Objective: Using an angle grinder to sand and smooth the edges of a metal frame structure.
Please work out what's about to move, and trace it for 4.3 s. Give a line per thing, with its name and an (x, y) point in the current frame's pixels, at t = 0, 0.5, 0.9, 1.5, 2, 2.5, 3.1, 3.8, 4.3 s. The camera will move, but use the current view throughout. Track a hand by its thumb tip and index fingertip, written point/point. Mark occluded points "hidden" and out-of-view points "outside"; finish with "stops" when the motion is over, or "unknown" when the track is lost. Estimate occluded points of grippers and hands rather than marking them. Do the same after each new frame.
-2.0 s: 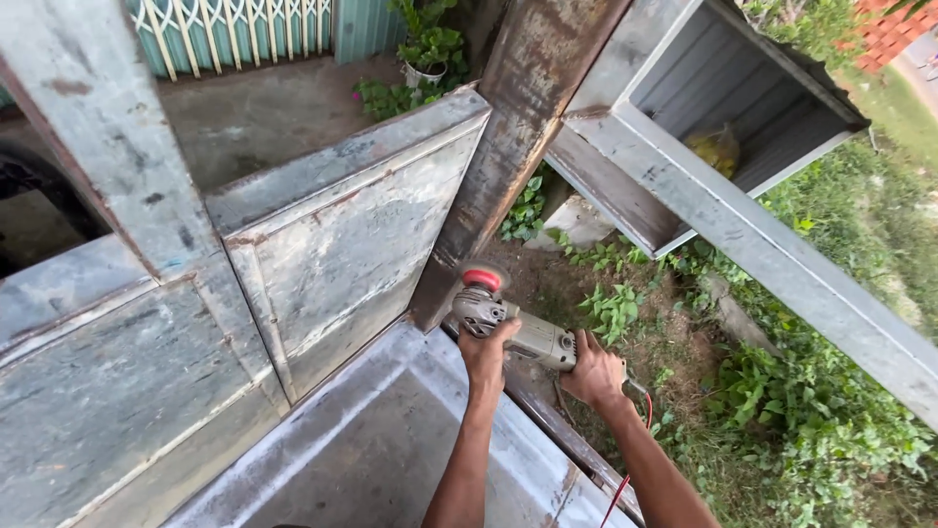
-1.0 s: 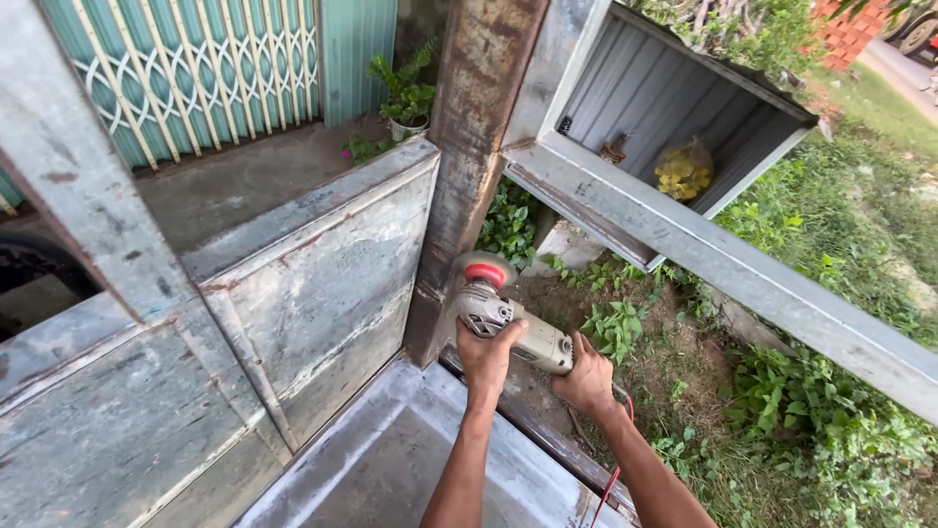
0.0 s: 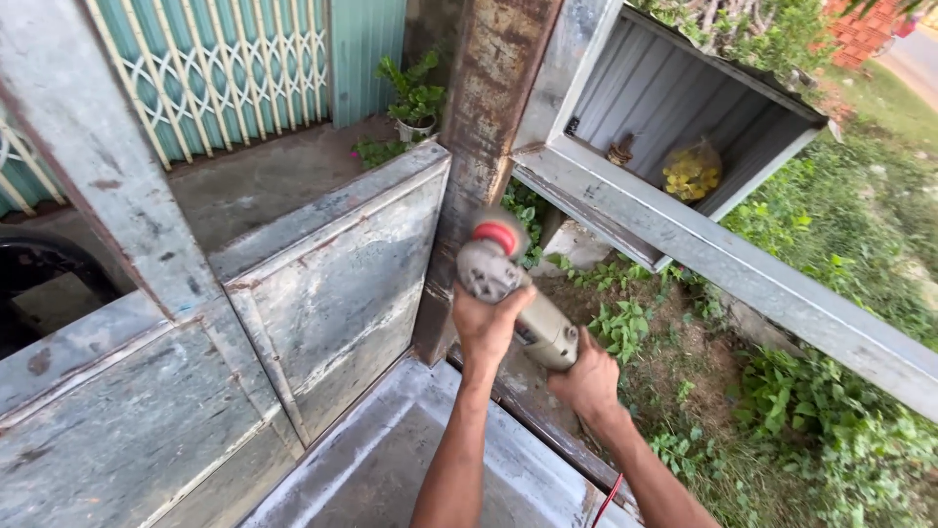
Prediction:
angle grinder with red wire cup brush: (516, 298) (506, 282) (522, 225) (497, 221) (469, 349) (481, 297) (481, 297) (494, 295) (475, 365)
left hand: (549, 288)/(491, 272) (539, 266)/(478, 252) (564, 198)/(494, 177) (538, 201)/(463, 187) (513, 355)/(472, 319) (553, 303)/(493, 248) (557, 305)/(493, 248) (567, 303)/(516, 254) (554, 372)/(512, 341)
right hand: (556, 378)/(577, 333) (553, 368)/(573, 322) (557, 326)/(583, 287) (509, 314)/(537, 273) (428, 433)/(431, 420) (411, 374)/(409, 354) (403, 379)/(403, 353) (421, 368)/(417, 345) (401, 407)/(397, 397)

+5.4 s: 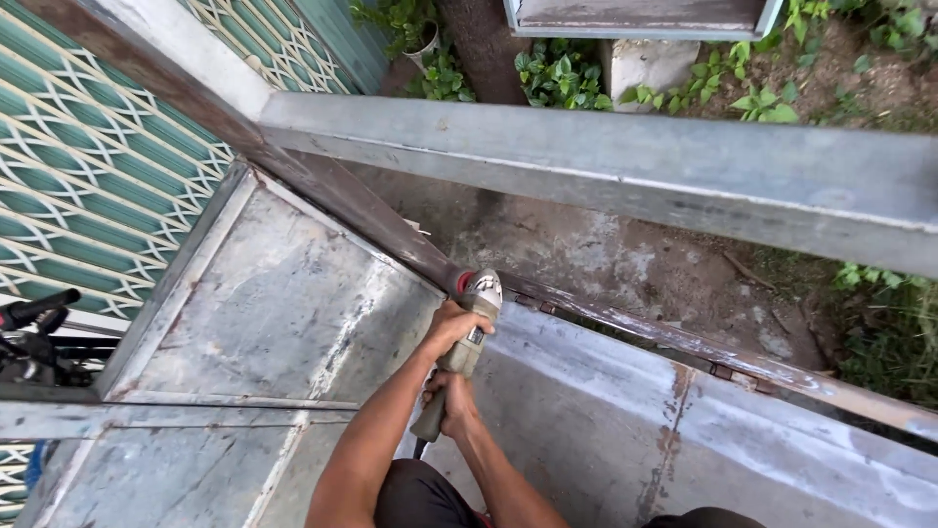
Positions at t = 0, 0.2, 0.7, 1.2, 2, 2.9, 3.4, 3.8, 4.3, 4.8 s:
angle grinder with red wire cup brush: (466, 340) (449, 321) (484, 335) (535, 340) (492, 346) (461, 357) (464, 345) (458, 341) (474, 348) (471, 346)
left hand: (494, 327)/(476, 318) (479, 310)/(459, 301) (506, 321)/(495, 320) (558, 327)/(542, 332) (506, 345)/(496, 350) (474, 334)/(462, 339) (480, 321)/(471, 328) (469, 331)/(471, 331) (489, 330)/(482, 338) (489, 334)/(481, 339)
right hand: (430, 384)/(435, 381) (412, 374)/(416, 371) (464, 384)/(461, 389) (530, 391)/(546, 390) (481, 358)/(494, 357) (457, 404)/(456, 408) (465, 390)/(471, 394) (476, 388)/(492, 376) (486, 394)/(502, 379) (484, 397)/(503, 381)

